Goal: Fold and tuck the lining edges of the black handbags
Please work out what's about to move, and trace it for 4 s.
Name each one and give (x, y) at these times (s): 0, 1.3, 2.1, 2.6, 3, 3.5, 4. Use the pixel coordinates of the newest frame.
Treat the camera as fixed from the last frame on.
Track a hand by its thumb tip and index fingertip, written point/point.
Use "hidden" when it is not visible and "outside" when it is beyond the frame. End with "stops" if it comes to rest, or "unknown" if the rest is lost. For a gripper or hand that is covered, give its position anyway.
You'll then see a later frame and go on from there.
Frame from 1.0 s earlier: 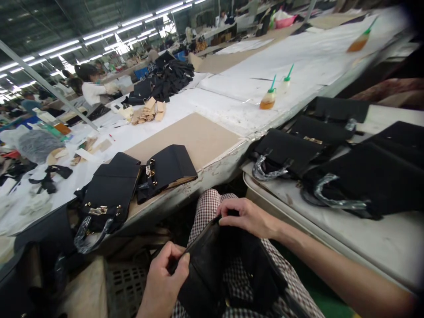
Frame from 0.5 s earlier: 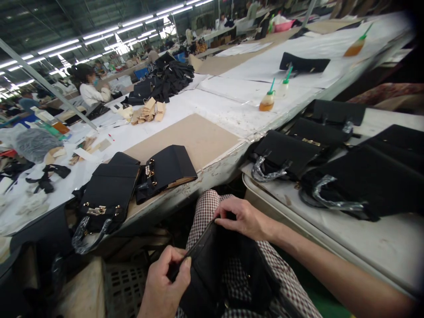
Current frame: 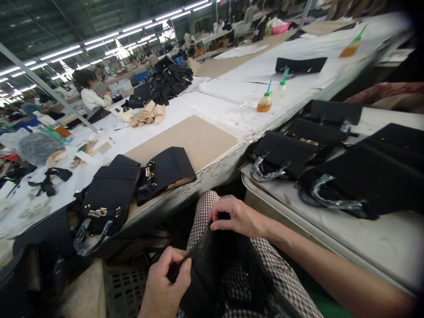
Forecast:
black handbag with gold clasp: (227, 272) (222, 288) (218, 291) (217, 288) (213, 287) (211, 289) hidden
left hand: (188, 259)/(185, 271) (188, 274)/(196, 265) (207, 248)/(195, 260) (180, 275)/(186, 264) (195, 259)/(188, 275) (196, 249)/(184, 264) (260, 223)/(257, 230)
right hand: (212, 228)/(216, 224) (209, 247)/(219, 251) (209, 251)/(218, 255) (211, 251)/(222, 252) (209, 250)/(220, 251) (209, 249)/(220, 249) (220, 247)/(217, 242)

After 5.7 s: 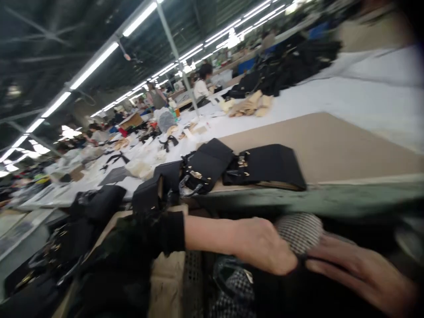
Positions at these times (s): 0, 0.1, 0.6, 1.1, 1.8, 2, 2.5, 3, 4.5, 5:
black handbag with gold clasp: (298, 293) (313, 303) (336, 313) (364, 316) (362, 309) (353, 306) outside outside outside outside
left hand: (285, 258)/(273, 259) (283, 248)/(272, 249) (281, 230)/(291, 222) (321, 266)/(310, 260) (355, 266)/(353, 258) (367, 280)/(373, 267) (353, 288)/(343, 280) (385, 278)/(382, 278) (387, 282)/(373, 283) (374, 276)/(370, 279)
right hand: (301, 255)/(294, 255) (314, 262)/(317, 271) (329, 267)/(336, 277) (362, 269)/(358, 271) (421, 307)/(422, 262) outside outside outside (402, 295)/outside (385, 288)/(381, 290)

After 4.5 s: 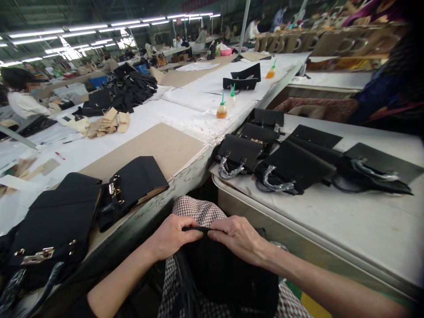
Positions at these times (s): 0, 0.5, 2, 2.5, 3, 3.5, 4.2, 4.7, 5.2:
black handbag with gold clasp: (222, 272) (219, 272) (224, 269) (229, 273) (224, 272) (239, 269) (236, 269) (232, 272) (234, 273)
left hand: (202, 235)/(202, 238) (198, 237)/(199, 238) (196, 234)/(182, 245) (200, 235)/(191, 245) (196, 236)/(209, 229) (241, 235)/(242, 237) (238, 241)/(239, 236) (236, 240)/(237, 236) (238, 241)/(235, 236)
right hand: (210, 233)/(222, 242) (204, 238)/(205, 238) (248, 235)/(253, 250) (270, 254)/(253, 255) (250, 246)/(243, 247) (253, 244)/(246, 238) (253, 238)/(255, 237) (255, 241)/(253, 242) (259, 246)/(259, 252)

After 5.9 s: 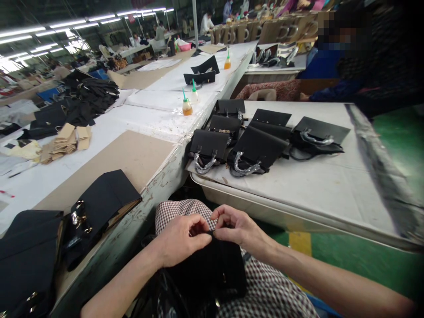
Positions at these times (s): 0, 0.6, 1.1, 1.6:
black handbag with gold clasp: (200, 277) (200, 284) (189, 274) (187, 293)
left hand: (211, 240)/(210, 238) (204, 245)/(210, 245) (151, 256)/(152, 257) (147, 258)/(142, 272)
right hand: (215, 234)/(213, 222) (207, 247)/(212, 250) (203, 228)/(206, 232) (155, 256)/(163, 260)

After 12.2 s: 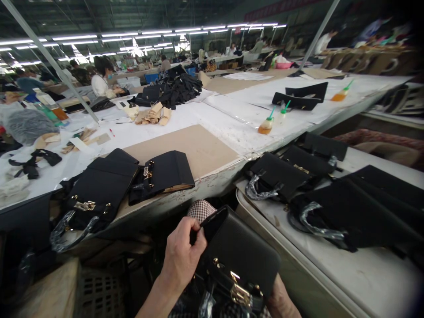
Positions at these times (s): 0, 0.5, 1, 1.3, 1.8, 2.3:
black handbag with gold clasp: (237, 263) (235, 264) (232, 267) (232, 267) (222, 246) (212, 264)
left hand: (200, 230)/(199, 234) (207, 235)/(204, 224) (202, 233)/(204, 245) (201, 240)/(205, 250) (186, 228)/(182, 209) (201, 249)/(196, 217)

